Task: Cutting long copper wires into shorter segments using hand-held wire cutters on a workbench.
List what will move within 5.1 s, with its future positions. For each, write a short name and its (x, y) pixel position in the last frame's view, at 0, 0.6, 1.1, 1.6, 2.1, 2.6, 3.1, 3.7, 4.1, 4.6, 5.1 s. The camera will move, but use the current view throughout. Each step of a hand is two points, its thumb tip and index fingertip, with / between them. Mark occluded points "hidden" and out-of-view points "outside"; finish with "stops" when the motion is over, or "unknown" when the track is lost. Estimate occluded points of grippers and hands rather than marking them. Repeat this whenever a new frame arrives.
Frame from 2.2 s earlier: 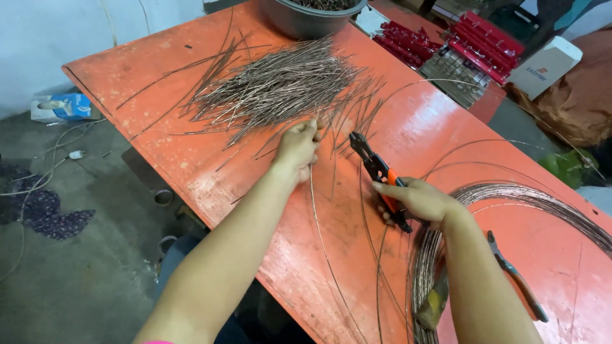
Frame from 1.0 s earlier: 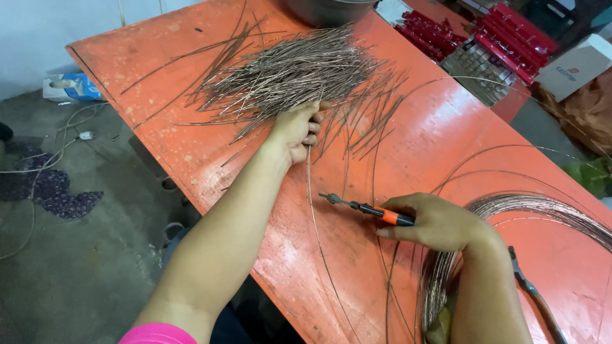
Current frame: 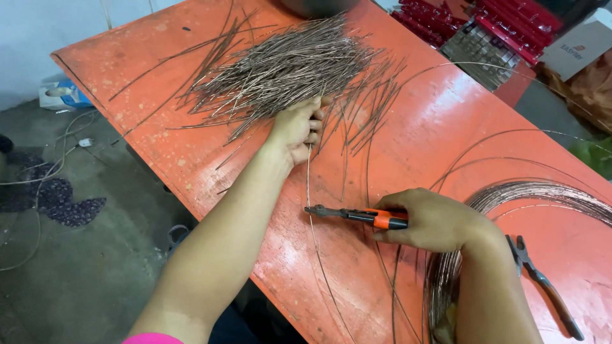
orange and black wire cutters: (365, 217) (375, 203) (392, 173) (388, 161) (390, 167) (394, 172) (393, 193) (376, 212) (372, 210) (364, 210) (375, 198)
long copper wire: (316, 245) (337, 244) (365, 231) (358, 244) (337, 261) (321, 264) (310, 258) (321, 252) (323, 252) (315, 251) (336, 250)
short copper wire piece: (311, 148) (299, 128) (319, 172) (339, 212) (328, 213) (323, 211) (314, 167) (320, 143) (320, 144) (321, 144) (288, 107)
left hand: (317, 100)/(330, 99) (285, 84)/(299, 84) (326, 116)/(337, 119) (344, 163)/(356, 166) (340, 163)/(355, 165) (340, 161)/(352, 165) (329, 119)/(341, 122) (326, 97)/(340, 100) (324, 94)/(339, 95) (327, 94)/(342, 95) (279, 75)/(293, 75)
right hand: (379, 237)/(374, 221) (381, 227)/(381, 216) (394, 206)/(402, 197) (400, 195)/(398, 186) (397, 199)/(401, 194) (393, 205)/(406, 208) (395, 219)/(399, 216) (382, 235)/(379, 214) (381, 233)/(378, 213) (374, 230)/(374, 215) (386, 226)/(379, 200)

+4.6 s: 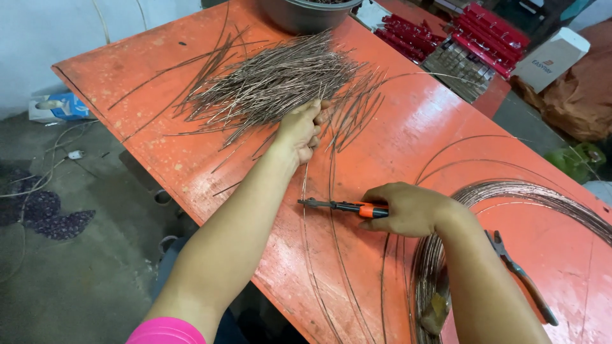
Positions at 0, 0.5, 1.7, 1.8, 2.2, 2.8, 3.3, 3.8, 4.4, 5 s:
orange and black wire cutters: (352, 207) (362, 196) (378, 152) (376, 153) (376, 154) (379, 161) (381, 162) (363, 198) (359, 206) (353, 203)
long copper wire: (307, 250) (327, 247) (328, 247) (328, 249) (320, 249) (310, 254) (307, 253) (320, 245) stops
short copper wire piece: (310, 148) (278, 114) (321, 192) (320, 191) (316, 192) (313, 191) (303, 172) (309, 150) stops
left hand: (315, 102)/(328, 103) (270, 85)/(282, 85) (330, 149)/(343, 153) (330, 148)/(342, 152) (329, 146)/(341, 150) (331, 147)/(340, 153) (311, 126)/(321, 131) (314, 109)/(326, 114) (308, 106)/(321, 109) (309, 103)/(321, 105)
right hand: (361, 224)/(361, 212) (372, 221)/(365, 199) (379, 180)/(382, 172) (380, 180)/(382, 173) (380, 182)/(384, 177) (373, 188)/(387, 194) (374, 185)/(384, 195) (371, 216)/(371, 204) (371, 226)/(367, 203) (364, 224)/(362, 205)

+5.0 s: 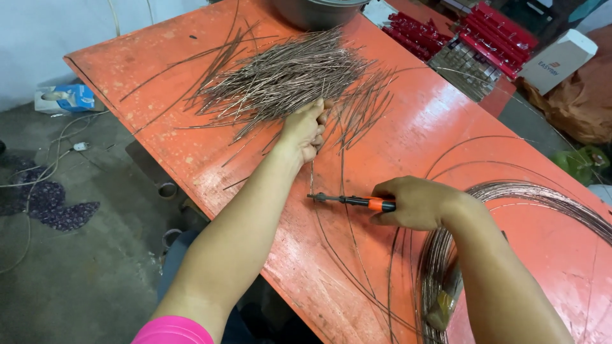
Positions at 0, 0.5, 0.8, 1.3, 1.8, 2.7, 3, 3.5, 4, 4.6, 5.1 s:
orange and black wire cutters: (361, 201) (375, 200) (390, 171) (390, 155) (392, 160) (381, 211) (379, 206) (376, 205) (373, 202) (369, 203) (369, 208)
long copper wire: (327, 243) (352, 244) (373, 242) (369, 239) (364, 244) (350, 245) (347, 249) (348, 253) stops
short copper wire piece: (315, 143) (300, 145) (329, 173) (339, 199) (335, 201) (307, 152) (313, 151) (316, 151) (316, 147) (314, 147) (311, 146)
left hand: (318, 100)/(331, 102) (290, 101)/(303, 101) (332, 133)/(342, 134) (345, 152)/(355, 157) (341, 155)/(352, 162) (302, 110)/(314, 115) (315, 110)/(328, 117) (317, 112)/(328, 117) (312, 109)/(326, 114) (311, 107)/(324, 111) (307, 109)/(320, 112)
right hand: (371, 221)/(369, 203) (380, 226)/(378, 206) (394, 204)/(394, 190) (396, 183)/(398, 178) (395, 188)/(405, 189) (388, 235)/(393, 211) (392, 229)/(395, 206) (389, 223)/(390, 196) (397, 225)/(388, 192) (387, 215)/(387, 195) (389, 226)/(396, 220)

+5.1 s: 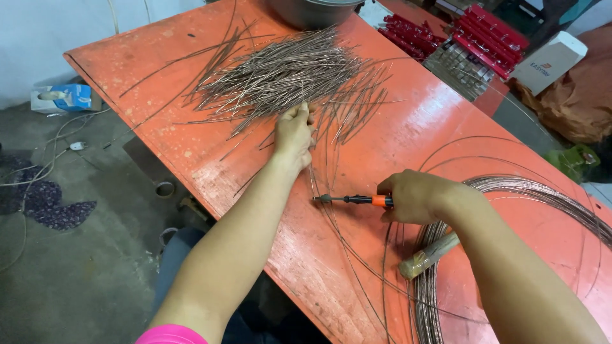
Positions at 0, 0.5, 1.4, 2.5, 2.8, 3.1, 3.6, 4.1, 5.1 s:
orange and black wire cutters: (363, 200) (372, 198) (372, 208) (360, 188) (378, 178) (359, 180) (334, 167) (326, 167) (333, 164)
long copper wire: (344, 243) (355, 263) stops
short copper wire piece: (307, 141) (302, 158) (296, 159) hidden hidden hidden hidden hidden hidden
left hand: (303, 105)/(315, 108) (310, 111)/(320, 120) (304, 114)/(310, 115) (315, 123)/(314, 121) (319, 137)/(321, 135) (324, 143)/(325, 145) (296, 157)/(299, 155) (290, 179)/(274, 180) (289, 134)/(291, 141)
right hand: (382, 217)/(389, 211) (378, 217)/(394, 218) (378, 234)/(389, 216) (357, 214)/(361, 204) (366, 198)/(368, 208) (353, 200)/(361, 208) (327, 190)/(337, 185) (322, 190)/(332, 185) (324, 193)/(333, 191)

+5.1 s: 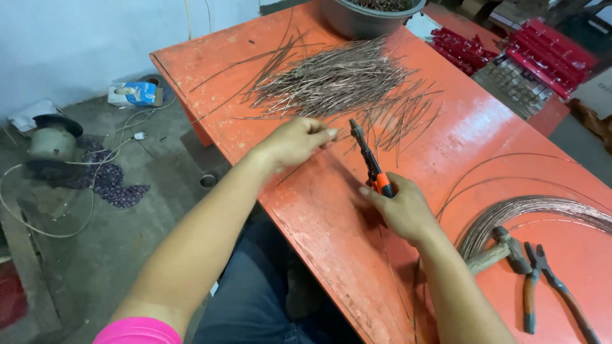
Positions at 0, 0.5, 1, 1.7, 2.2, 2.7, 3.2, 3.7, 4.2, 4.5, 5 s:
orange and black wire cutters: (373, 166) (408, 235) (466, 149) (419, 170) (419, 197) (434, 138) (402, 164) (429, 149) (433, 151) (424, 154) (384, 185)
long copper wire: (389, 263) (393, 236) (411, 254) (410, 246) (386, 236) (399, 233) (387, 229) (386, 228) (399, 239) (394, 229) (369, 228)
short copper wire piece: hidden (340, 182) (340, 167) (338, 146) (349, 173) (390, 182) (342, 161) hidden hidden hidden (341, 162)
left hand: (335, 135)/(335, 141) (395, 155)/(388, 160) (416, 236)/(409, 236) (377, 125)/(375, 127) (398, 149)/(399, 152) (404, 213)/(399, 214) (388, 129)/(387, 129) (394, 168)/(390, 164) (406, 215)/(401, 209) (383, 133)/(382, 136) (387, 142)/(389, 137)
right hand: (362, 192)/(371, 193) (398, 258)/(418, 269) (442, 160)/(449, 164) (397, 202)/(407, 201) (409, 222)/(408, 220) (409, 153)/(411, 153) (384, 196)/(391, 191) (410, 161)/(410, 164) (409, 169)/(413, 163) (398, 180)/(405, 169) (376, 209)/(371, 190)

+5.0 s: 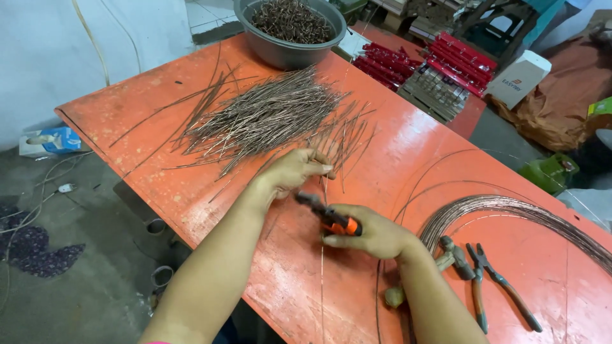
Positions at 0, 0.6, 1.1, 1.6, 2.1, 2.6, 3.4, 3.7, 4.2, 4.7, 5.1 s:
orange and black wire cutters: (331, 217) (387, 162) (333, 206) (356, 175) (386, 159) (317, 232) (311, 226) (305, 235) (308, 240) (309, 238) (327, 219)
long copper wire: (322, 263) (339, 257) (327, 259) (321, 251) (339, 254) (315, 253) (309, 249) (306, 253) (310, 259) (311, 261) (319, 260)
short copper wire piece: (287, 196) (290, 194) (293, 192) (294, 204) (296, 188) (298, 173) (293, 170) (289, 156) (293, 171) (298, 172) (305, 172)
left hand: (329, 170)/(330, 165) (351, 226)/(350, 216) (334, 146)/(337, 145) (341, 180)/(341, 178) (346, 229)/(343, 224) (322, 136)/(329, 131) (309, 129)/(313, 121) (299, 118)/(302, 103) (309, 126)/(313, 112) (320, 133)/(320, 115) (340, 167)/(344, 134)
right hand: (326, 243)/(319, 224) (359, 177)/(364, 171) (326, 232)/(323, 212) (341, 194)/(341, 191) (358, 180)/(364, 169) (316, 251)/(310, 237) (313, 247)/(298, 229) (312, 250)/(297, 231) (316, 255)/(300, 239) (317, 256)/(303, 240) (329, 238)/(314, 221)

